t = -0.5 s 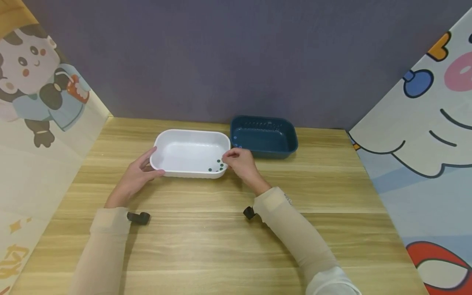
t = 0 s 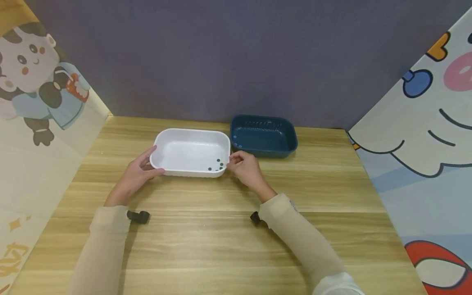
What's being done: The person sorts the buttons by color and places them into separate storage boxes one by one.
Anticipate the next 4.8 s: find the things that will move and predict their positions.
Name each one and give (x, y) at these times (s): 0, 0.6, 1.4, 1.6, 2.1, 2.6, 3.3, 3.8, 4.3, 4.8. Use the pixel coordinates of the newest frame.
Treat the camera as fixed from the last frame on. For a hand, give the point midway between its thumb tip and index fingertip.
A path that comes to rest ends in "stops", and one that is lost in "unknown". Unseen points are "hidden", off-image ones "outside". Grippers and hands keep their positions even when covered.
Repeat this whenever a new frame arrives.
white storage box: (190, 152) (190, 152) (191, 149) (191, 147) (191, 144) (191, 142) (192, 138) stops
left hand: (159, 157) (159, 157) (161, 153) (161, 151) (162, 148) (163, 146) (164, 142) (165, 140) stops
right hand: (229, 163) (229, 163) (227, 155) (226, 154) (225, 151) (226, 150) (225, 147) stops

